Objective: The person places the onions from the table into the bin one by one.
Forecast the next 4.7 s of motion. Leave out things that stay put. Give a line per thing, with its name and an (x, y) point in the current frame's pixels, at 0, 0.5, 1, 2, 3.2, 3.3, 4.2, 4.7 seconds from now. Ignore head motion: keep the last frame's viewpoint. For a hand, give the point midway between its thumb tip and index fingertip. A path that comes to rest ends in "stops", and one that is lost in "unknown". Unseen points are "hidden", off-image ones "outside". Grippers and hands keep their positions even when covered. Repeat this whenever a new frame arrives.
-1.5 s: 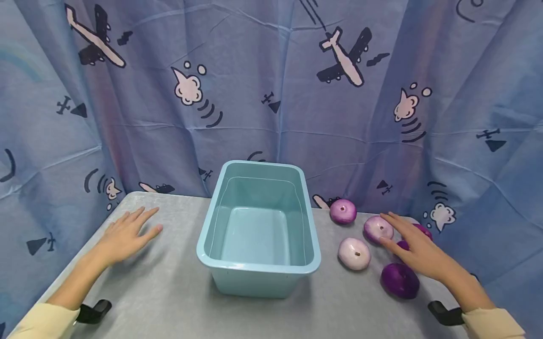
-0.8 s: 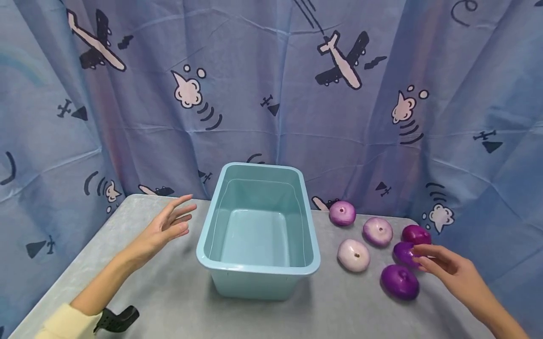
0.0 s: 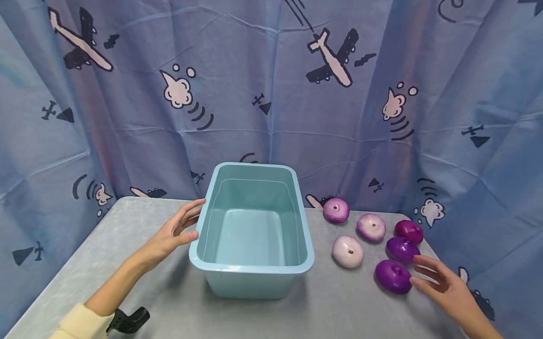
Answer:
purple and white onion: (393, 277) (393, 277) (393, 275) (381, 255) (343, 206) (339, 204) (295, 200) (239, 256)
right hand: (420, 265) (408, 268) (400, 269) (386, 251) (356, 203) (350, 201) (307, 198) (314, 200)

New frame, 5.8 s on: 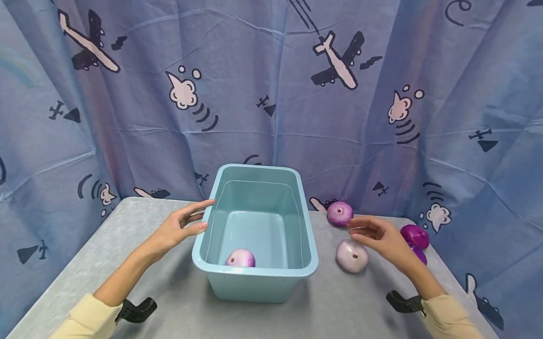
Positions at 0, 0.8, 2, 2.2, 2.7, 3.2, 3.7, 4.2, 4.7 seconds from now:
pale pink onion: (352, 256) (352, 256) (351, 255) (351, 254) (351, 247) (356, 236) (358, 225) (352, 214) (340, 203)
right hand: (362, 230) (368, 239) (357, 248) (356, 247) (356, 240) (361, 231) (363, 218) (357, 207) (346, 195)

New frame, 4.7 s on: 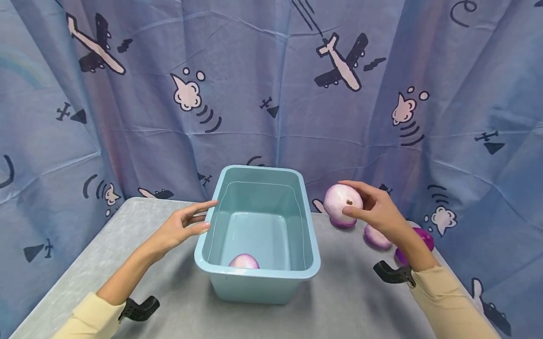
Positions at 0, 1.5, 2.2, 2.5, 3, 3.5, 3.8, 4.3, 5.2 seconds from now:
pale pink onion: (343, 204) (281, 268) stops
right hand: (349, 196) (297, 188) (331, 203) (343, 211) (365, 220) (381, 227) (396, 231) (421, 239) (438, 250)

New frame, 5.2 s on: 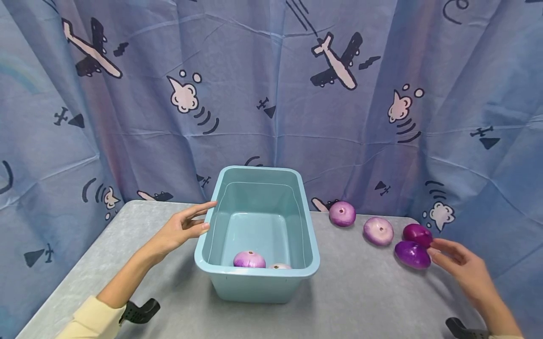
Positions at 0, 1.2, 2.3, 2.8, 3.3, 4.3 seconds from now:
purple and white onion: (412, 254) (412, 254) (413, 253) (414, 249) (409, 243) (371, 221)
right hand: (436, 246) (429, 248) (427, 250) (430, 245) (423, 239) (383, 218)

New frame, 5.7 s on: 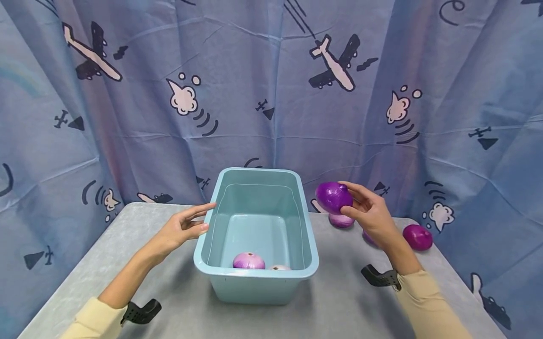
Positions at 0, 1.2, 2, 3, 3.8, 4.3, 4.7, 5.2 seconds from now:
purple and white onion: (334, 198) (264, 216) stops
right hand: (348, 195) (317, 199) (350, 215) (415, 235) (431, 236) (431, 234) (431, 235) (427, 234)

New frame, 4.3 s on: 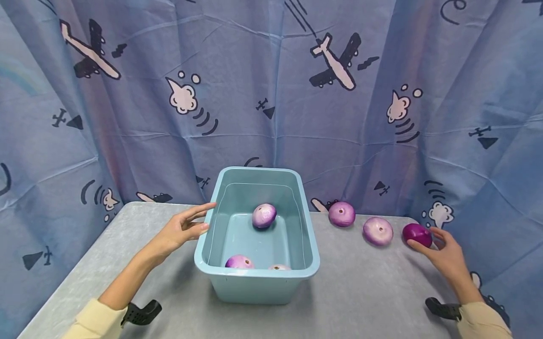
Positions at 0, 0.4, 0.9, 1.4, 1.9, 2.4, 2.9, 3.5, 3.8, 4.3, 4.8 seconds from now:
dark magenta onion: (417, 235) (417, 235) (417, 235) (417, 235) (417, 236) (417, 235) (412, 234) (408, 227) (411, 221) (398, 211) (379, 205)
right hand: (431, 233) (430, 234) (427, 233) (419, 233) (421, 233) (421, 232) (417, 231) (414, 224) (418, 217) (406, 210) (388, 206)

